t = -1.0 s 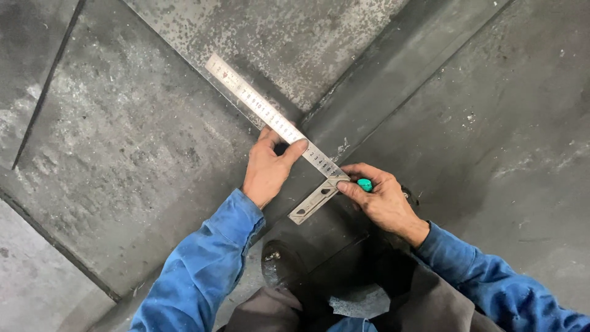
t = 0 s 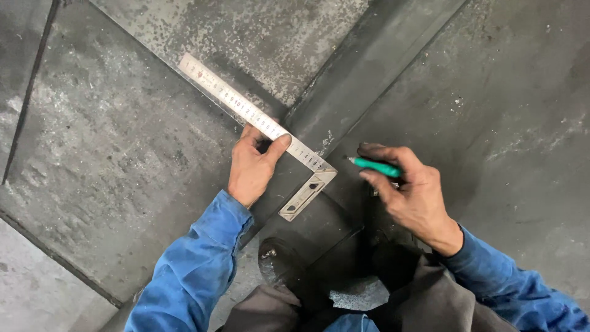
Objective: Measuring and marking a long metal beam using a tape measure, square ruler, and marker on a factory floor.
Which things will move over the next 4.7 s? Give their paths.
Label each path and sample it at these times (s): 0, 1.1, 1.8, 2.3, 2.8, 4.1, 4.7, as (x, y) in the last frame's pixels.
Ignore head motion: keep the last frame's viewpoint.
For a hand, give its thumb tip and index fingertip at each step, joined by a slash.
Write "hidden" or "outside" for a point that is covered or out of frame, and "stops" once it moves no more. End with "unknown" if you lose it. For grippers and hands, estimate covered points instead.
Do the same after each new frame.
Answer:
metal square ruler: (271, 128) (273, 126) (272, 126) (271, 126) (271, 123) (257, 163) (490, 103)
green marker: (376, 167) (352, 177) (353, 175) (354, 175) (358, 174) (338, 205) (521, 167)
left hand: (291, 141)/(281, 132) (294, 138)/(285, 131) (293, 138)/(282, 126) (291, 140)/(281, 128) (292, 137)/(281, 123) (288, 184)/(288, 171) (272, 213)/(219, 189)
right hand: (358, 173)/(366, 154) (346, 179)/(343, 175) (343, 178)/(342, 175) (345, 178)/(345, 174) (347, 177)/(346, 172) (321, 214)/(318, 209) (508, 148)/(510, 121)

